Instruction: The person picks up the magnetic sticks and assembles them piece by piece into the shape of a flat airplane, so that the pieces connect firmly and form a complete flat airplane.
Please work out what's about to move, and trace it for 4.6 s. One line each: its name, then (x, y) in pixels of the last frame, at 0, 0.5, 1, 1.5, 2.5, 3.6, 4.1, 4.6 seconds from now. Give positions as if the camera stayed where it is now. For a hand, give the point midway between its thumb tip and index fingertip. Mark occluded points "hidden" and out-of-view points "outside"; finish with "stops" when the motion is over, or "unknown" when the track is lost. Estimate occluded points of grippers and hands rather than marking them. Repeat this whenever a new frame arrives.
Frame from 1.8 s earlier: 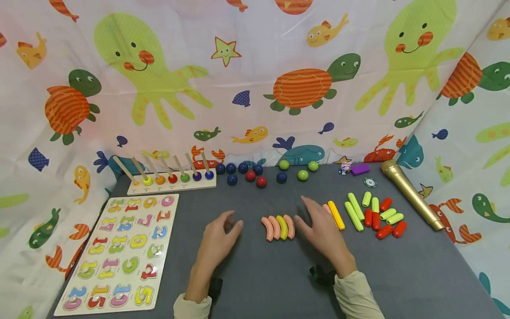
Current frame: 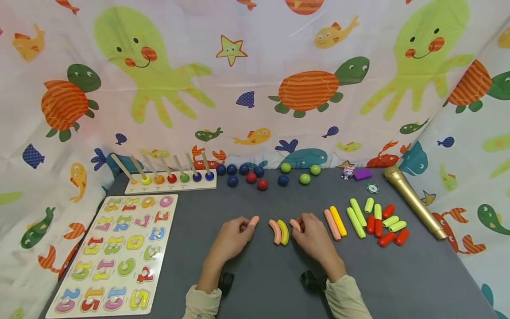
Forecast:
pink curved magnetic stick: (253, 222) (243, 218) (249, 218) (246, 217) (222, 242) (220, 246) (219, 249) (221, 251)
pink curved magnetic stick: (296, 225) (297, 221) (272, 208) (261, 211) (227, 215) (223, 218) (221, 220) (225, 223)
short red magnetic stick: (371, 224) (371, 224) (371, 224) (371, 224) (371, 224) (370, 220) (322, 212) (241, 219)
left hand: (256, 227) (245, 209) (253, 209) (255, 213) (230, 218) (225, 221) (225, 223) (227, 226)
right hand: (297, 227) (297, 222) (271, 210) (260, 212) (245, 209) (372, 228) (324, 215) (246, 223)

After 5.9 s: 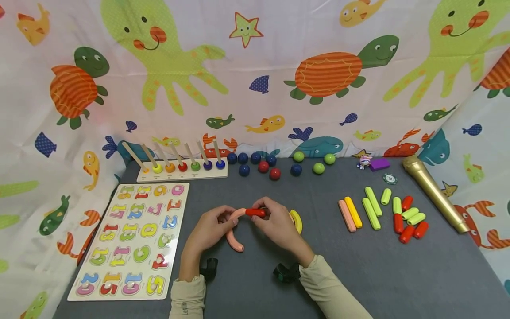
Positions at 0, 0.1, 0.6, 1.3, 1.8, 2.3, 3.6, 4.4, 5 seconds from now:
pink curved magnetic stick: (233, 243) (233, 243) (228, 240) (228, 240) (228, 231) stops
pink curved magnetic stick: (237, 214) (236, 214) (230, 211) (230, 214) (229, 206) (229, 204) (225, 205) stops
short red magnetic stick: (255, 212) (255, 212) (245, 205) stops
short red magnetic stick: (398, 223) (398, 223) (396, 219) (398, 219) (408, 223) hidden (251, 231) (246, 227) (250, 224)
short lime green magnetic stick: (397, 206) (397, 206) (397, 206) (387, 204) (396, 216) (391, 222) stops
left hand: (240, 216) (239, 216) (233, 214) (231, 236) (231, 229) (232, 228) (232, 227) stops
right hand: (256, 212) (260, 211) (384, 217) (400, 221) (410, 221) unknown

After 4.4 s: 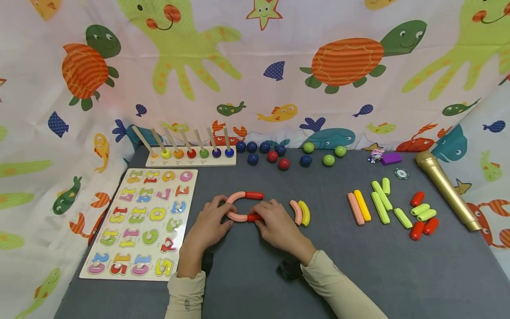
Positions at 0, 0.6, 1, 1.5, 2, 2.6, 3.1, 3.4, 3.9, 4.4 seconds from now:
short red magnetic stick: (254, 196) (254, 196) (255, 192) (248, 193) (248, 193) (248, 190) (244, 189) stops
short red magnetic stick: (254, 217) (258, 214) (253, 221) (247, 224) (248, 224) (248, 224) (250, 222) (248, 223) (244, 223) (251, 223)
red magnetic ball: (284, 164) (284, 164) (284, 164) (284, 164) (284, 163) (261, 186) stops
red magnetic ball: (273, 157) (273, 157) (273, 157) (273, 157) (273, 157) (273, 157) (272, 160) (276, 186) (258, 224) (260, 222)
left hand: (237, 217) (236, 215) (236, 213) (230, 213) (245, 193) (246, 191) (253, 221) (249, 224) (247, 223) (258, 203)
right hand: (254, 218) (259, 214) (254, 222) (254, 222) (285, 163) (260, 185) (272, 163) (274, 188) (259, 212) (266, 168)

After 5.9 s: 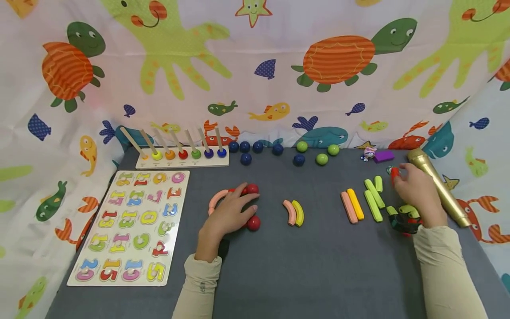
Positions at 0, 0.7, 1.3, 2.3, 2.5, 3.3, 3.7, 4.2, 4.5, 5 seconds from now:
short red magnetic stick: (394, 175) (277, 180) (253, 176) (252, 176) (252, 176) (252, 176) (252, 176) (252, 176) (252, 173) (250, 173)
short red magnetic stick: (410, 228) (410, 228) (410, 228) (410, 224) (378, 227) (255, 236) stops
left hand: (260, 201) (258, 202) (258, 202) (257, 216) (258, 220) (256, 214) (257, 218) (262, 200) (265, 184) (263, 182)
right hand: (395, 172) (281, 183) (260, 179) (409, 234) unknown

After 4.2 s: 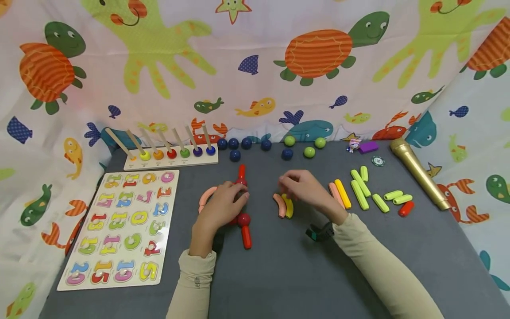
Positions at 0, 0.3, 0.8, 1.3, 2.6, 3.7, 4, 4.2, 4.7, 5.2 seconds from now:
pink curved magnetic stick: (281, 205) (281, 205) (281, 205) (281, 205) hidden (254, 154) stops
dark blue magnetic ball: (266, 145) hidden hidden hidden hidden (269, 147) (266, 155) stops
left hand: (252, 194) (254, 180) (252, 178) (251, 173) (249, 175) (252, 156) stops
right hand: (280, 183) (247, 154) (236, 156) (240, 155) (249, 154) (269, 150) (265, 155) (268, 152) (343, 174) (354, 189)

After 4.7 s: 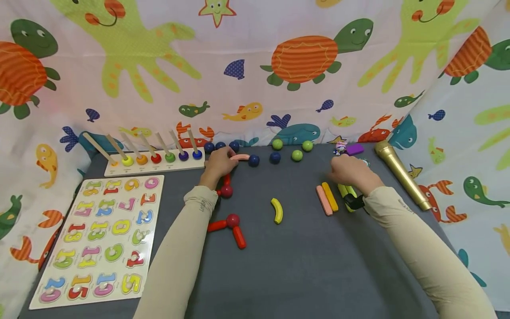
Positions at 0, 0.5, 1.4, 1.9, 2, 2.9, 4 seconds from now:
dark blue magnetic ball: (234, 146) (234, 146) (234, 146) (234, 146) (234, 146) (233, 148) (263, 195)
long straight pink magnetic stick: (324, 200) (324, 200) (324, 201) (288, 184) (274, 179) (254, 180) (255, 174)
left hand: (240, 159) (240, 160) (239, 160) (239, 160) (239, 160) (236, 160) (257, 175)
right hand: (330, 177) (340, 192) (325, 195) (288, 184) (276, 182) (236, 150) (263, 196)

